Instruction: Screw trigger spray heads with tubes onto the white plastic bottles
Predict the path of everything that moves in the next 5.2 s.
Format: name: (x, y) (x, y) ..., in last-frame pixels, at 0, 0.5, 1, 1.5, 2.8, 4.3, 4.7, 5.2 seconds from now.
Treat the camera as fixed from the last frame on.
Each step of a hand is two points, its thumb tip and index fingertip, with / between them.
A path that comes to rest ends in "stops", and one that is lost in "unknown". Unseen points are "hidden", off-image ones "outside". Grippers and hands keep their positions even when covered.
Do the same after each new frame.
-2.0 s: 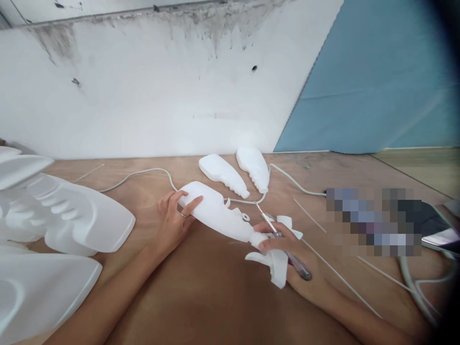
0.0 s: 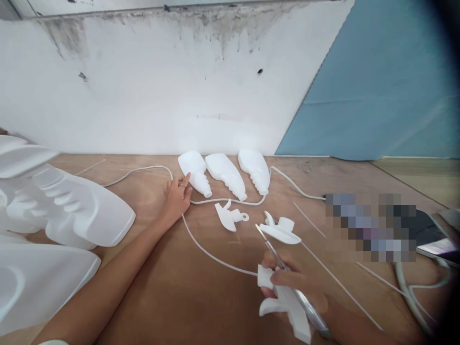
white trigger spray head: (285, 264) (294, 257) (258, 254) (232, 242) (234, 253) (219, 238) stops
thin white dip tube: (235, 217) (235, 204) (242, 198) (288, 211) (300, 248) (317, 246) stops
clear-handled screwdriver: (300, 259) (310, 254) (279, 249) hidden (249, 263) (280, 281) (277, 275) (275, 272)
left hand: (190, 188)/(190, 175) (176, 187)/(175, 187) (245, 277)/(244, 241) (228, 236)/(237, 238) (244, 263)/(242, 249) (228, 227)/(222, 228) (235, 238)/(229, 233) (230, 236)/(223, 231)

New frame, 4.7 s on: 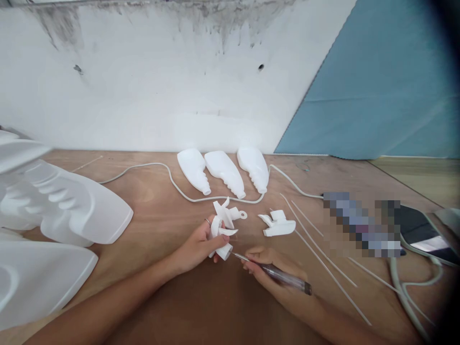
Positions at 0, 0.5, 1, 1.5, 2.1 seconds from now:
white trigger spray head: (220, 239) (217, 239) (217, 236) (209, 222) (209, 221)
clear-handled screwdriver: (275, 273) (272, 270) (258, 288) (269, 277) (268, 285)
left hand: (233, 236)/(227, 230) (229, 234)/(221, 229) (223, 223)/(223, 229) (218, 217)/(211, 212) (216, 219)/(211, 212)
right hand: (250, 261)/(249, 264) (248, 258)/(247, 269) (237, 275)/(225, 267) (250, 269)/(238, 259) (248, 269)/(239, 273)

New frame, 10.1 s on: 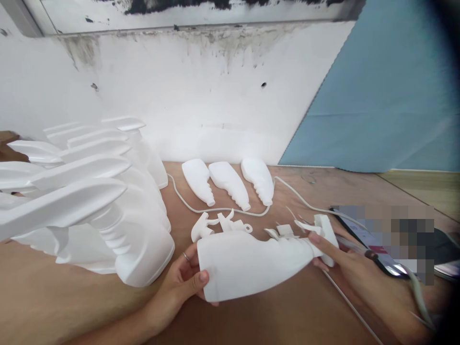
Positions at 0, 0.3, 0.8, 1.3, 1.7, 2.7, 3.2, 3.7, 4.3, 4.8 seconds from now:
clear-handled screwdriver: (356, 249) (352, 250) (346, 247) (338, 243) (352, 254) hidden hidden hidden (387, 246) (366, 242)
white plastic bottle: (252, 267) (247, 267) (246, 265) (242, 264) (241, 264) (246, 269) (245, 267) (246, 267) (278, 195) (248, 182)
white trigger spray head: (324, 240) (324, 236) (324, 236) (317, 239) (328, 242) (358, 253) (376, 259) (359, 256) (340, 252) (334, 255)
thin white dip tube: hidden hidden hidden hidden hidden hidden (406, 317) (373, 311) (339, 304) (352, 310)
left hand: (207, 272)/(211, 242) (201, 260)/(215, 259) (195, 253)/(216, 268) (194, 253)/(216, 269) (195, 252)/(216, 265) (188, 249)/(208, 265) (188, 250)/(209, 264) (188, 246)/(212, 270) (194, 253)/(216, 257) (195, 253)/(216, 258)
right hand: (306, 237)/(308, 236) (304, 238)/(303, 231) (315, 243)/(308, 237) (306, 243)/(302, 228) (313, 249)/(323, 233) unknown

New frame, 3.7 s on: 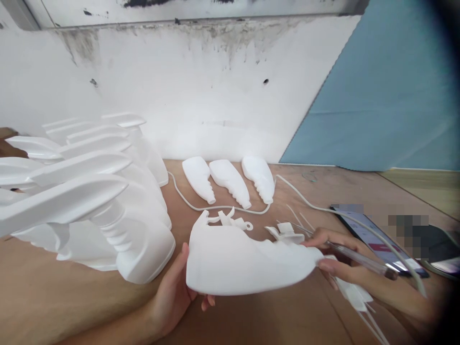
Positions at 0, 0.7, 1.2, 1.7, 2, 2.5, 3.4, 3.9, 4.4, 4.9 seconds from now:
clear-handled screwdriver: hidden (389, 243) (368, 239) (310, 249) (261, 259) (266, 260) hidden hidden hidden (326, 232)
white plastic bottle: (248, 264) (282, 192) (251, 178) stops
white trigger spray head: (361, 253) (342, 250) (335, 252) (292, 273) (247, 297) (228, 275) (227, 282) (220, 293) (203, 281) (215, 258)
thin white dip tube: (375, 307) (340, 301) (353, 307) (305, 314) (293, 310) (275, 304) hidden hidden hidden hidden
left hand: (189, 244)/(214, 267) (195, 250)/(218, 255) (196, 250)/(218, 256) (235, 291)/(237, 276) (246, 304)/(253, 272) (236, 289)/(228, 276) (239, 299)/(227, 273) (230, 296)/(217, 282) (211, 270)/(205, 262) (215, 251)/(212, 244)

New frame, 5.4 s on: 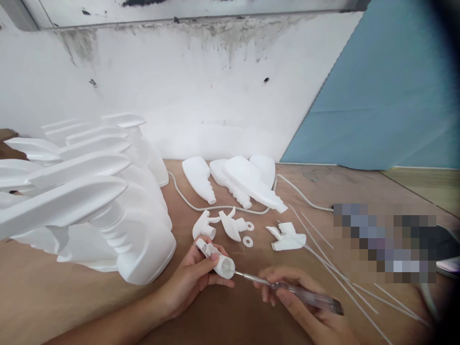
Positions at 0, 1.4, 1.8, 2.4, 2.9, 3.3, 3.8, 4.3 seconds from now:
clear-handled screwdriver: (293, 290) (247, 302) (243, 293) (266, 291) (278, 300) (303, 294) (319, 244) (318, 241)
white trigger spray head: (216, 260) (220, 268) (215, 258) (218, 253) (218, 251) (230, 280) (224, 278) (221, 266)
small white ring washer: hidden hidden (224, 266) (236, 248) (240, 256) (244, 264) stops
left hand: (218, 252)/(216, 251) (222, 256)/(218, 256) (216, 248)/(218, 254) (219, 254)/(217, 235) (219, 255)/(215, 237) (218, 280)/(224, 276) (214, 279)/(222, 274) (210, 273)/(224, 268)
right hand: (278, 285)/(265, 282) (265, 327)/(251, 317) (254, 309)/(238, 304) (257, 286)/(241, 273) (265, 291)/(250, 283) (282, 270)/(272, 269) (307, 240)/(304, 237) (307, 235)/(305, 227)

